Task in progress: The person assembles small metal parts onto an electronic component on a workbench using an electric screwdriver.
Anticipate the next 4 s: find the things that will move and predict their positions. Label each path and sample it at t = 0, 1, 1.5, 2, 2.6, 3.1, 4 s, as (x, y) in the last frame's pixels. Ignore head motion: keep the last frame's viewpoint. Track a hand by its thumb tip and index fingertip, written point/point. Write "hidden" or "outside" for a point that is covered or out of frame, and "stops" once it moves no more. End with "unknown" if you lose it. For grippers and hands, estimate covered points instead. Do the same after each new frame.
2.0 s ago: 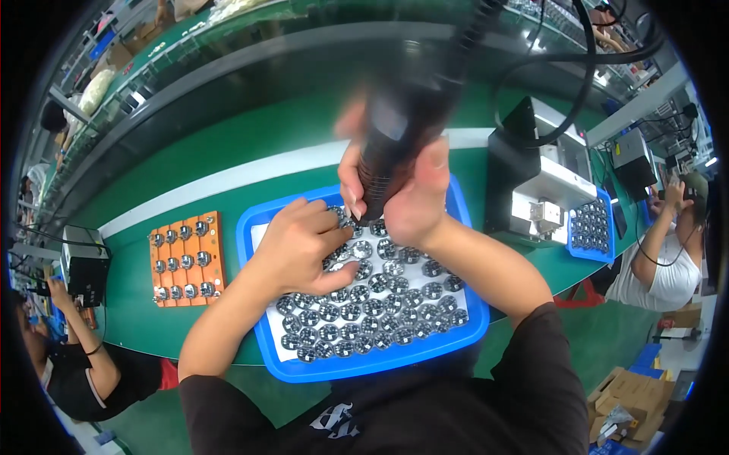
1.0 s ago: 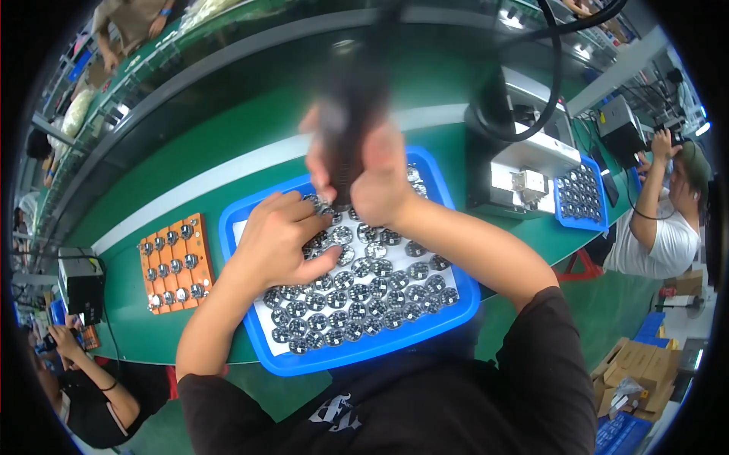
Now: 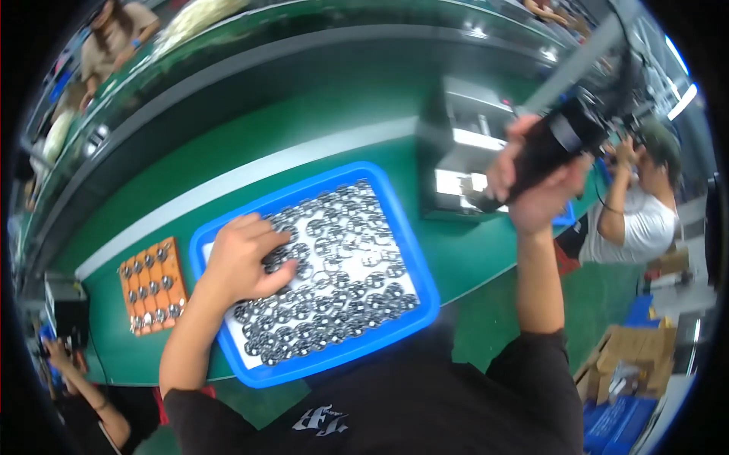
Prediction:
black electric screwdriver: (547, 150) (544, 140) (398, 146) (279, 152) (280, 174) (328, 146) (535, 135)
left hand: (280, 264)/(276, 239) (279, 262)/(273, 239) (286, 264)/(281, 242) (285, 263)/(273, 250) (286, 267)/(271, 255) (288, 271)/(277, 244) (248, 257)/(244, 253)
right hand: (595, 159)/(506, 125) (593, 138)/(518, 114) (516, 162)/(295, 141) (300, 144)/(241, 170) (291, 199)/(228, 181) (386, 154)/(272, 148) (580, 133)/(504, 114)

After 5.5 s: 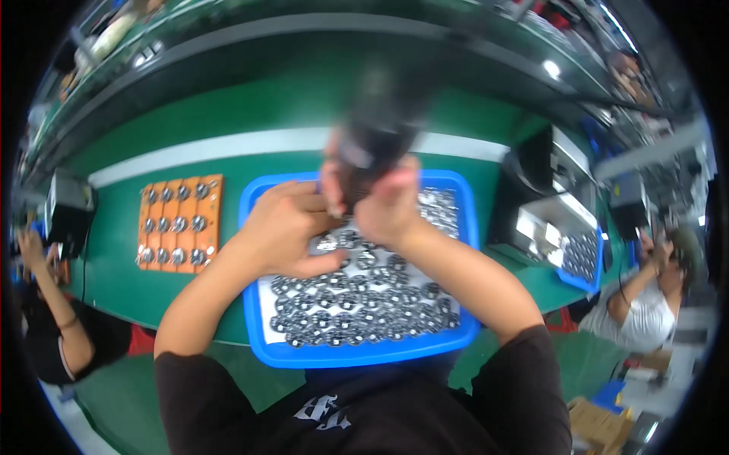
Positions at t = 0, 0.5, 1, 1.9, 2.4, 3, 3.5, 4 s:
black electric screwdriver: (376, 136) (644, 255) (618, 229) (429, 132) (412, 135) (393, 143) (304, 170) (430, 169)
left hand: (340, 255)/(331, 227) (376, 337)/(372, 294) unknown
right hand: (408, 183)/(328, 144) (673, 279)/(619, 194) (659, 248)/(611, 199) (509, 151)/(339, 111) (460, 146)/(338, 170) (459, 150)/(323, 148) (352, 211)/(294, 160) (489, 191)/(381, 145)

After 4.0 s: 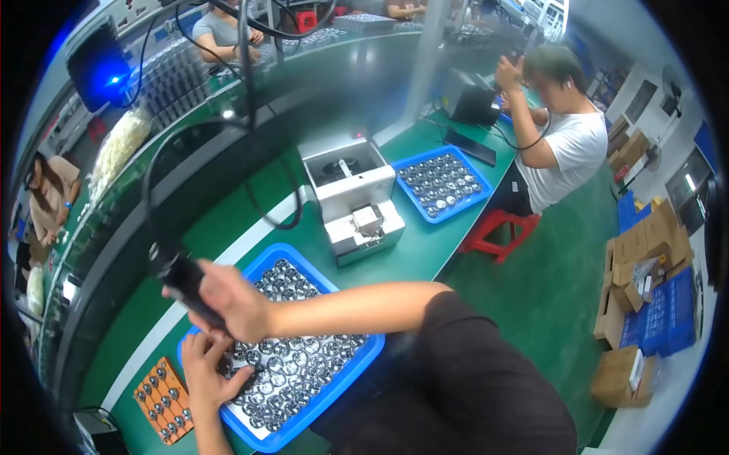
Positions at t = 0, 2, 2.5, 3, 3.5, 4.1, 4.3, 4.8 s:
black electric screwdriver: (191, 290) (178, 279) (172, 289) (166, 311) (176, 318) (152, 311) (165, 299) (406, 141)
right hand: (204, 283)/(178, 292) (187, 276)/(165, 284) (183, 294)/(164, 304) (173, 315)/(161, 318) (180, 317)/(171, 322) (160, 313)/(154, 320) (169, 289)/(157, 306) (465, 122)/(366, 137)

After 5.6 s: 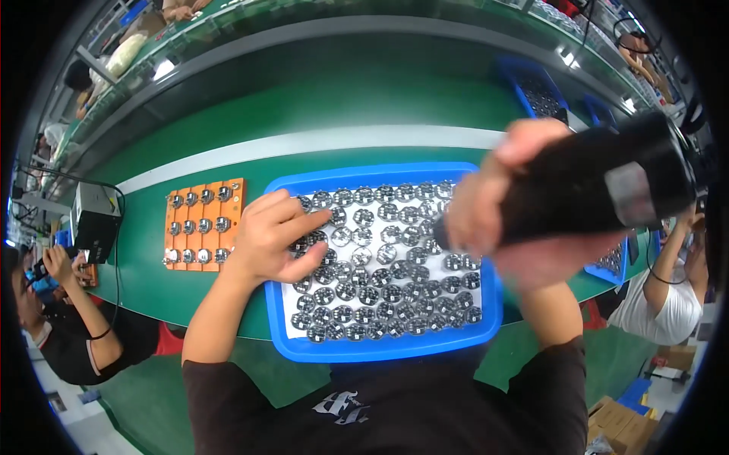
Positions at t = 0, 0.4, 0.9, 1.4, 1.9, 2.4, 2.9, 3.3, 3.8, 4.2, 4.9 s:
black electric screwdriver: (569, 188) (409, 127) (393, 123) (346, 128) (528, 132) (669, 237) (646, 221) (513, 187) (361, 122) (337, 131) (476, 117)
left hand: (320, 244)/(324, 215) (326, 253)/(327, 219) (328, 254)/(330, 220) (330, 255)/(324, 227) (331, 257)/(335, 221) (275, 220)/(283, 205) (298, 243)/(298, 225) (311, 257)/(311, 226) (320, 255)/(311, 227) (319, 261)/(309, 229) (313, 263)/(310, 227)
right hand: (644, 237)/(501, 137) (474, 127)/(331, 129) (463, 116)/(331, 131) (397, 154)/(307, 153) (631, 151)/(472, 40) (698, 266)/(664, 195) (683, 240)/(640, 183) (609, 232)/(434, 120) (417, 130)/(299, 123) (390, 140)/(294, 138) (577, 121)/(405, 54)

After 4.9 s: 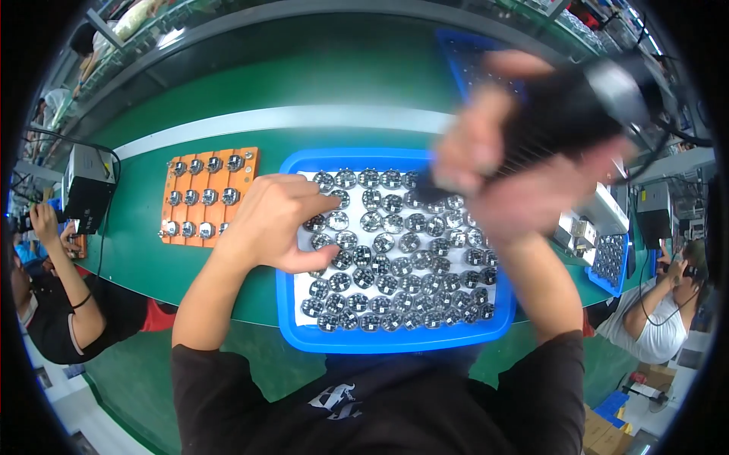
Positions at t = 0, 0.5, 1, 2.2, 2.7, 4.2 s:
black electric screwdriver: (552, 123) (672, 274) (655, 245) (395, 100) (399, 106) (364, 130)
left hand: (330, 247)/(329, 207) (314, 254)/(322, 199) (303, 214)/(302, 196) (297, 229)/(304, 206) (298, 227)/(305, 206) unknown
right hand: (637, 149)/(490, 41) (693, 313)/(679, 241) (685, 269)/(661, 210) (482, 114)/(326, 102) (484, 114)/(323, 110) (405, 174)/(299, 139)

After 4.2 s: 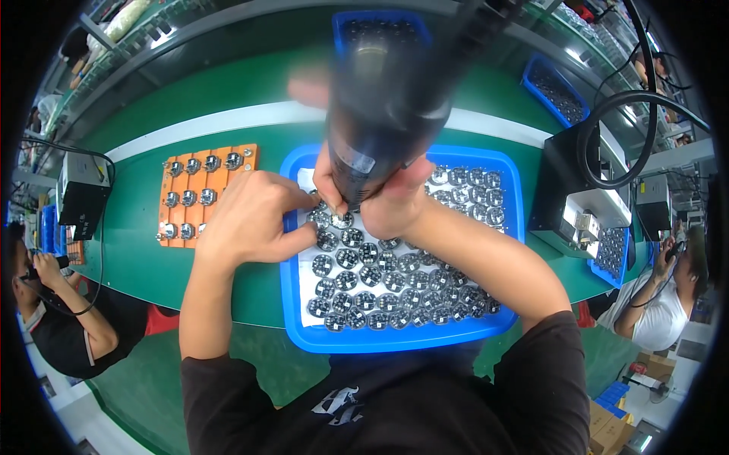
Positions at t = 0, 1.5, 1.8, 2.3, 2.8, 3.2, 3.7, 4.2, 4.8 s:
black electric screwdriver: (376, 127) (656, 247) (640, 212) (391, 103) (387, 137) (364, 135) (573, 142) (674, 273) (672, 248)
right hand: (423, 173)/(306, 137) (680, 274)/(640, 210) (686, 266)/(585, 117) (460, 127)/(313, 101) (444, 165)/(315, 128) (420, 176)/(314, 136) (664, 193)/(534, 44) (700, 309)/(688, 242) (692, 275)/(667, 213)

